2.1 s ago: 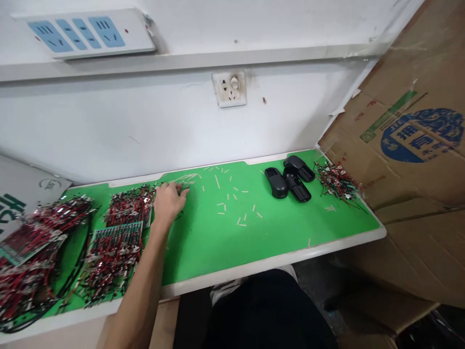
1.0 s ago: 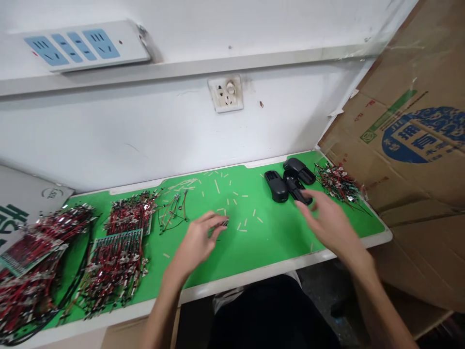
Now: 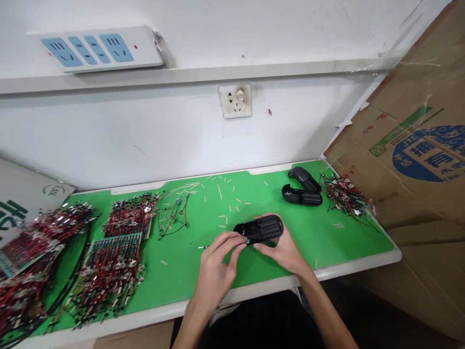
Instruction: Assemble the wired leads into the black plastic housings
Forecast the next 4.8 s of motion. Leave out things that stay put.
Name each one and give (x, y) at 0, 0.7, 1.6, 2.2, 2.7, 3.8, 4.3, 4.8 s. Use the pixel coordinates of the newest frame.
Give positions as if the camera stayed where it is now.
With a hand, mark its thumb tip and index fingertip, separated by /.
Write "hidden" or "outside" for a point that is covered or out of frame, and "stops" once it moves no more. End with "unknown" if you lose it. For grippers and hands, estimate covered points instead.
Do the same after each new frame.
black plastic housing: (259, 230) (251, 224) (244, 226) (245, 225) (249, 226) (376, 320) hidden hidden
left hand: (243, 246)/(249, 244) (244, 243)/(247, 242) (240, 235)/(246, 233) (242, 232)/(244, 229) (242, 232)/(246, 218) (355, 328)/(357, 286) (296, 207)/(297, 211) (307, 220)/(303, 210)
right hand: (256, 246)/(264, 218) (256, 217)/(251, 215) (259, 233)/(253, 216) stops

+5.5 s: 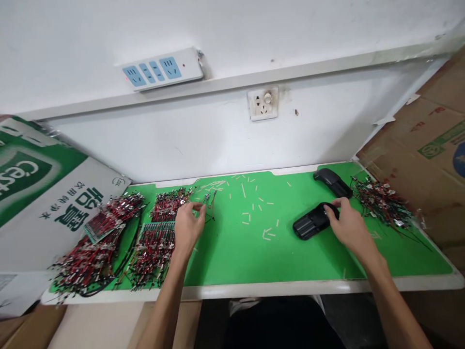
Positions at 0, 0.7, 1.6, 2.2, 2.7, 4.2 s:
black plastic housing: (315, 221) (282, 223) (281, 224) (283, 224) (284, 224) hidden
thin wired lead: (204, 202) (239, 194) (247, 221) hidden hidden hidden
left hand: (207, 204)/(205, 205) (238, 200)/(241, 194) (271, 232)/(281, 227) (277, 229)/(280, 212) (278, 228)/(281, 214) (211, 191)/(211, 188)
right hand: (326, 206)/(331, 205) (298, 222)/(296, 217) (294, 231)/(284, 217) (294, 231)/(284, 216) (295, 231)/(285, 217) (387, 224)/(388, 210)

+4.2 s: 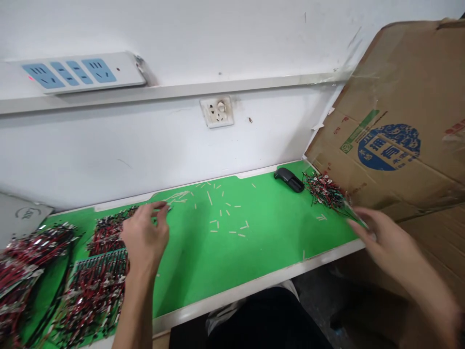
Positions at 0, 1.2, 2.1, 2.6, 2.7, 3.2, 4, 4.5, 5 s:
black plastic housing: (289, 179) (220, 216) (227, 217) (239, 224) stops
thin wired lead: (166, 207) (188, 241) (191, 231) (199, 229) (202, 247) (207, 242) stops
left hand: (170, 208)/(170, 205) (216, 227)/(220, 224) (218, 221)/(223, 221) (226, 232)/(236, 227) (229, 238)/(239, 231) (236, 232)/(240, 228) (237, 230)/(239, 220) (236, 231)/(241, 230) (232, 234)/(242, 229)
right hand: (326, 209)/(327, 198) (240, 218)/(241, 219) (233, 232)/(232, 190) (242, 233)/(240, 214) (244, 232)/(239, 215) stops

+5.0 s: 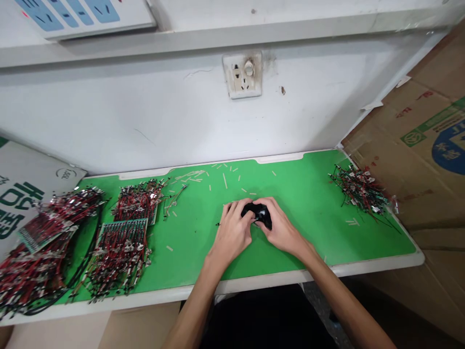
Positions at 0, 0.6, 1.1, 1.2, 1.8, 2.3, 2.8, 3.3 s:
thin wired lead: (218, 224) (217, 225) (219, 227) (220, 228) (223, 231) (222, 232) (224, 237) (223, 236)
left hand: (245, 222)/(256, 219) (247, 221)/(255, 219) (251, 218)/(255, 205) (250, 219)/(254, 204) (233, 252)/(244, 243) (225, 239)/(228, 236) stops

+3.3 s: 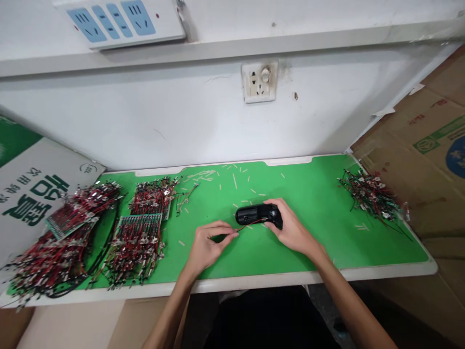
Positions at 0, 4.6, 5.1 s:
left hand: (238, 234)/(239, 234) outside outside
right hand: (270, 222)/(265, 204) outside unknown

